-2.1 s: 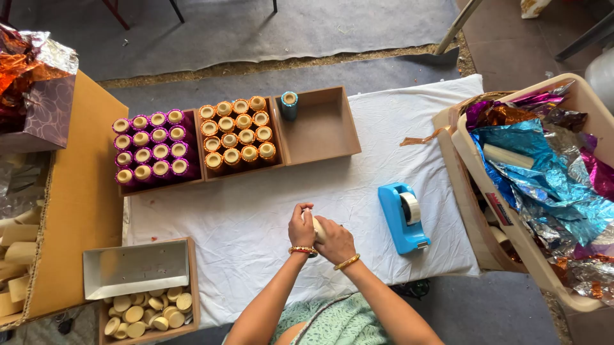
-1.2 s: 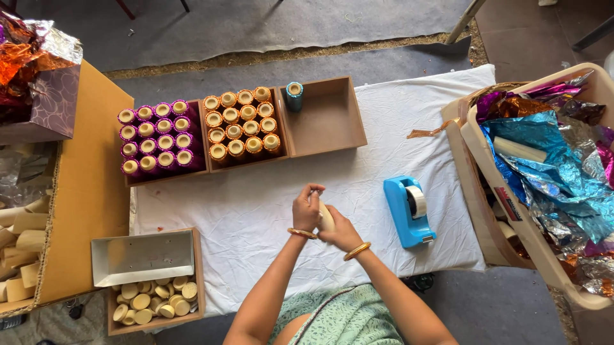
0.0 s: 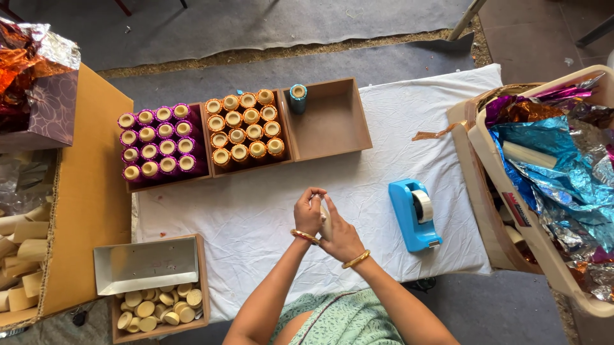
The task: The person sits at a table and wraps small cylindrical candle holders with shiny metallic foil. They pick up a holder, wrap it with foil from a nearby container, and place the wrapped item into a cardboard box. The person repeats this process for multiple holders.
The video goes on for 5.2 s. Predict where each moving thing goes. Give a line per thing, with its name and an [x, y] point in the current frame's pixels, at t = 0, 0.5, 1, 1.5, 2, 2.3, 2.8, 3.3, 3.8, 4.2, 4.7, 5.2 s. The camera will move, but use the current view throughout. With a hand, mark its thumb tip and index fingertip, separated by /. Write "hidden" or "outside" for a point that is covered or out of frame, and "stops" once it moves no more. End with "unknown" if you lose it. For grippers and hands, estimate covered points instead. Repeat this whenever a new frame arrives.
cream cylindrical candle holder: [325, 222] [322, 220] [330, 226] [331, 231] [332, 228] [332, 224] [336, 228] [338, 233] [334, 224] [326, 195] [331, 204] [323, 202]
small white cloth: [316, 215] [318, 214] hidden hidden hidden hidden hidden [331, 218] [317, 195] [295, 190] [330, 199] [328, 200]
left hand: [316, 195]/[323, 192] [313, 193]/[319, 192] [323, 196]/[330, 193] [325, 200]/[331, 199] [326, 201]/[333, 201] [324, 195]/[330, 195] [330, 197]/[337, 196] [333, 195]/[339, 195] [307, 180]/[314, 175] [290, 191]/[278, 176] [320, 199]/[325, 189] [322, 200]/[321, 191]
right hand: [319, 238]/[329, 194] [319, 238]/[328, 194] [321, 241]/[334, 196] [323, 244]/[341, 199] [326, 244]/[340, 200] [326, 240]/[342, 195] [330, 241]/[340, 199] [332, 239]/[338, 201] [328, 226]/[332, 191] [338, 194]/[340, 199] [332, 210]/[336, 204] [329, 211]/[336, 210]

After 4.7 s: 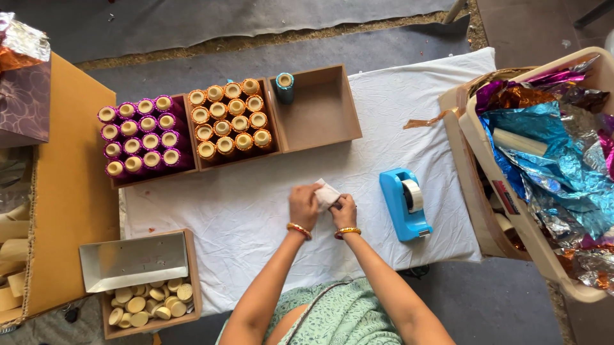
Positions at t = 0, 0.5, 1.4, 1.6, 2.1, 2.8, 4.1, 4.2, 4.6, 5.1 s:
cream cylindrical candle holder: [326, 199] [318, 197] [320, 199] [319, 200] [317, 202] [315, 210] [326, 211] [322, 208] [329, 212] [331, 208]
small white cloth: [325, 195] [323, 196] [319, 198] [318, 199] [314, 201] [310, 209] hidden hidden hidden hidden
left hand: [315, 195]/[320, 185] [317, 196]/[316, 187] [316, 198]/[314, 190] [331, 201]/[334, 186] [314, 199]/[311, 193] [312, 211]/[309, 201] [322, 205]/[321, 201] [336, 205]/[336, 202] [321, 204]/[321, 201] [342, 201]/[341, 198]
right hand: [328, 205]/[332, 198] [325, 207]/[331, 206] [324, 211]/[331, 207] [331, 207]/[335, 205] [325, 212]/[330, 210] [324, 219]/[329, 215] [329, 221]/[335, 218] [333, 217]/[337, 216] [338, 223]/[344, 218] [343, 216]/[344, 213]

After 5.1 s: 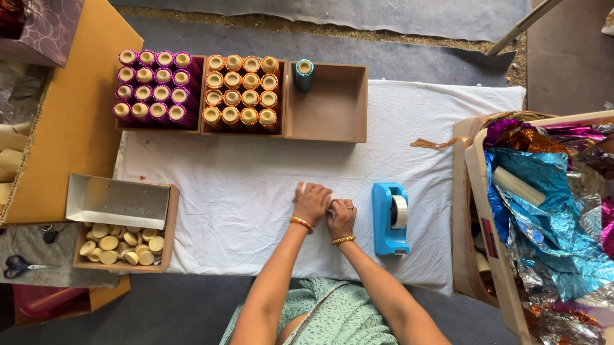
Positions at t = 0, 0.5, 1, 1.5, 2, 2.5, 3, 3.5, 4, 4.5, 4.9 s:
small white cloth: hidden hidden hidden hidden [311, 192] [289, 193] [310, 194] [318, 192] [327, 189] [331, 197] [308, 203]
left hand: [330, 196]/[330, 193] [332, 200]/[333, 198] [316, 202]/[316, 199] [311, 193]/[312, 189] [312, 184]/[313, 184] [324, 186]/[322, 187] [305, 203]/[309, 187] [314, 194]/[311, 192] [327, 190]/[327, 183] [329, 196]/[329, 194] [305, 200]/[306, 196]
right hand: [326, 211]/[328, 208] [325, 209]/[327, 208] [317, 219]/[324, 219] [319, 214]/[325, 216] [325, 208]/[326, 205] [322, 204]/[325, 202] [320, 208]/[326, 206] [324, 213]/[326, 210] [326, 203]/[328, 202] [324, 209]/[327, 209] [321, 217]/[327, 214]

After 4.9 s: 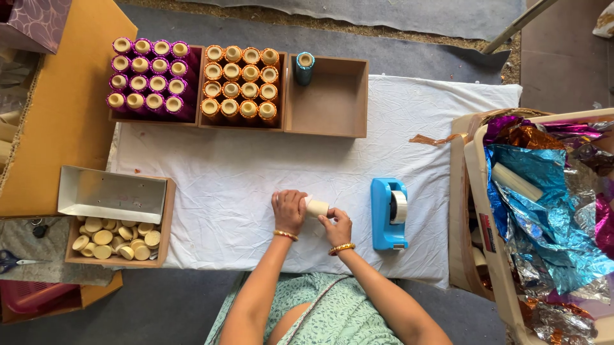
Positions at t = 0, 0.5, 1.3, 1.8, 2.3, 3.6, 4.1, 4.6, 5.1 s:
small white cloth: [307, 203] hidden hidden [317, 200] [338, 195] [334, 194] [334, 204] stops
left hand: [304, 199]/[305, 196] [311, 189]/[312, 194] [312, 194]/[312, 196] [313, 190]/[314, 195] [335, 189]/[336, 195] [332, 199]/[333, 183] [329, 208]/[338, 189] [340, 210]/[347, 192] [344, 202]/[348, 185]
right hand: [319, 216]/[325, 214] [320, 215]/[326, 212] [323, 216]/[329, 214] [323, 211]/[330, 206] [330, 211]/[331, 205] [320, 199]/[323, 193] [319, 201]/[322, 190] stops

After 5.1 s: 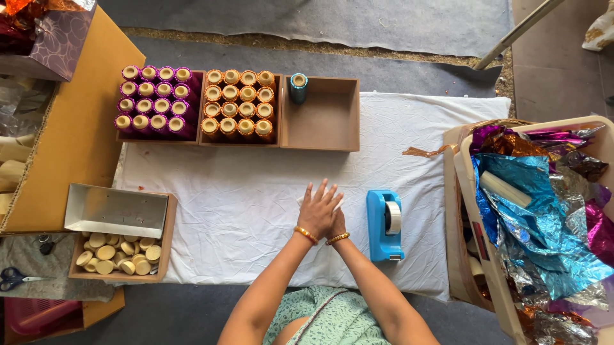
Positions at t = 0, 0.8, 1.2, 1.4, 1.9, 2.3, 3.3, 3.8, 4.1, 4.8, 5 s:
small white cloth: [332, 211] [328, 209] [329, 209] [329, 209] [329, 209] [308, 201] [323, 202] [330, 203] [307, 181] [334, 198] [324, 191]
left hand: [338, 210]/[341, 193] [328, 214]/[334, 195] [340, 209]/[343, 193] [330, 206]/[335, 190] [331, 213]/[337, 196] [342, 208]/[345, 194] [334, 202]/[338, 186] [330, 209]/[334, 188] [305, 176]/[312, 182] [331, 203]/[332, 188] [322, 196]/[320, 176]

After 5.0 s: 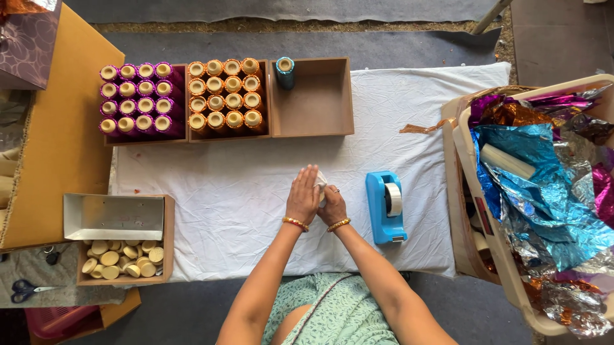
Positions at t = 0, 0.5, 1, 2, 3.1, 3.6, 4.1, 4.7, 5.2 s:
small white cloth: [319, 182] [315, 184] [320, 186] [325, 184] [314, 206] [261, 202] [255, 200] [274, 217] [274, 217]
blue foil sheet: [518, 190] [518, 190] [518, 190] [518, 190] [518, 190] [518, 190] [518, 190] [524, 197] [548, 200]
left hand: [318, 187]/[315, 167] [314, 192]/[300, 169] [314, 201]/[317, 189] [318, 192]/[325, 189] [309, 212]/[311, 206] [260, 209]/[246, 194] [272, 212]/[266, 196] [296, 187]/[290, 170] [385, 204]/[391, 188]
right hand: [315, 199]/[320, 191] [311, 199]/[317, 190] [314, 200]/[319, 188] [314, 196]/[319, 187] [311, 199]/[316, 183] [314, 197]/[317, 177] [334, 194]/[340, 174] [535, 195]/[542, 188] [572, 219]/[576, 220]

